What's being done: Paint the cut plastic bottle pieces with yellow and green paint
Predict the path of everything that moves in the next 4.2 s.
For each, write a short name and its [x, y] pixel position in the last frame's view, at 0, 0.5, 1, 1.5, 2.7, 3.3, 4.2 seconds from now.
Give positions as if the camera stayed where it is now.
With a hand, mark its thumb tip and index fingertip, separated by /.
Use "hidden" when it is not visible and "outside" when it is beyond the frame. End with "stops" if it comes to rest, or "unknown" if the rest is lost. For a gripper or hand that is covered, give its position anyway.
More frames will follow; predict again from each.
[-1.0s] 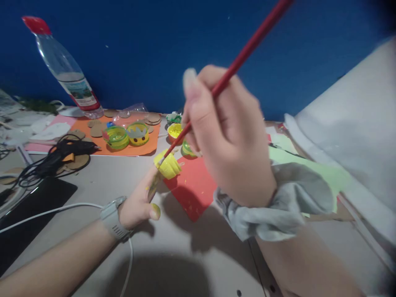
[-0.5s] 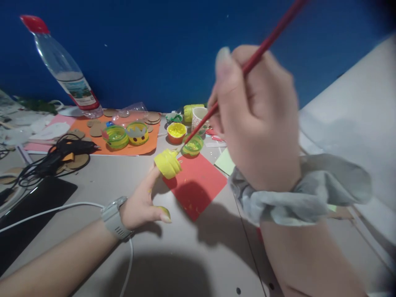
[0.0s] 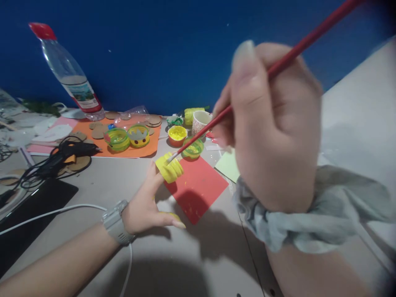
red-handled paintbrush: [261, 81] [249, 71] [273, 69] [250, 76] [266, 76] [253, 72] [245, 94]
left hand: [184, 227]/[183, 165] [191, 225]/[187, 165] [194, 223]/[188, 167] [190, 230]/[187, 173] [189, 222]/[183, 174] [193, 219]/[185, 173] [192, 218]/[184, 171]
right hand: [239, 63]/[227, 105] [216, 76]/[215, 116] [241, 64]/[225, 107] [228, 74]/[217, 120] [248, 53]/[227, 110] [224, 70]/[226, 115] [240, 39]/[227, 111]

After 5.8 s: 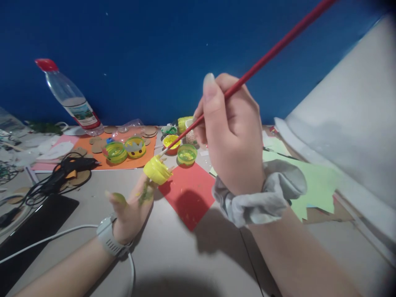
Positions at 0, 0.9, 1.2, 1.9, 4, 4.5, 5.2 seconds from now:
yellow-painted plastic bottle ring: [157, 171] [176, 157] [188, 153] [182, 147] hidden hidden [196, 237]
left hand: [104, 191]/[160, 162] [100, 158]/[185, 142] [119, 132]/[192, 133] [110, 124]/[178, 123] unknown

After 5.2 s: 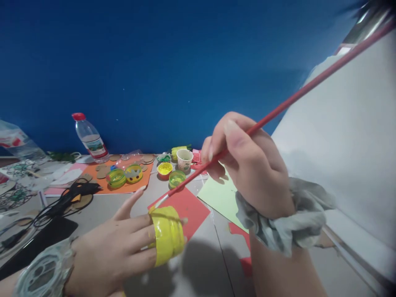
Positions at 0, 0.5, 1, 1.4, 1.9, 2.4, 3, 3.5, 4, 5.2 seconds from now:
red-handled paintbrush: [269, 117] [262, 129] [265, 114] [261, 116] [244, 133] [251, 128] [249, 118] [242, 120] [246, 115] [259, 117]
yellow-painted plastic bottle ring: [167, 234] [164, 233] [156, 220] [156, 206] [160, 197] [159, 197] [161, 201] [164, 203] [164, 212] hidden
left hand: outside/[173, 259] outside/[168, 249] outside/[171, 226] outside/[172, 205] outside/[172, 193] outside/[169, 194] outside/[172, 200] [160, 282]/[176, 203] [161, 285]/[178, 214] unknown
right hand: [223, 121]/[221, 157] [229, 129]/[231, 160] [223, 123]/[224, 155] [228, 119]/[229, 149] [221, 127]/[222, 157] [227, 123]/[222, 152] [216, 123]/[216, 154] [209, 124]/[209, 156] [214, 129]/[216, 157] [221, 130]/[227, 158]

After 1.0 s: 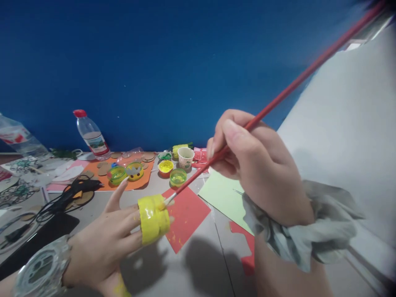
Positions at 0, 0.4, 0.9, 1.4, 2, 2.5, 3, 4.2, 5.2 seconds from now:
red-handled paintbrush: [269, 109] [265, 112] [245, 130] [253, 125] [251, 113] [243, 115] [248, 111] [263, 113] hidden
yellow-painted plastic bottle ring: [153, 219] [153, 205] [157, 196] [156, 196] [159, 200] [162, 201] [162, 210] hidden [179, 146]
left hand: outside/[168, 226] outside/[169, 205] outside/[169, 192] outside/[167, 193] outside/[170, 199] [156, 282]/[175, 202] [157, 284]/[176, 213] unknown
right hand: [222, 120]/[223, 155] [228, 115]/[228, 148] [220, 124]/[220, 156] [227, 119]/[221, 151] [215, 119]/[214, 152] [207, 120]/[207, 155] [213, 126]/[215, 156] [221, 128]/[226, 157] unknown

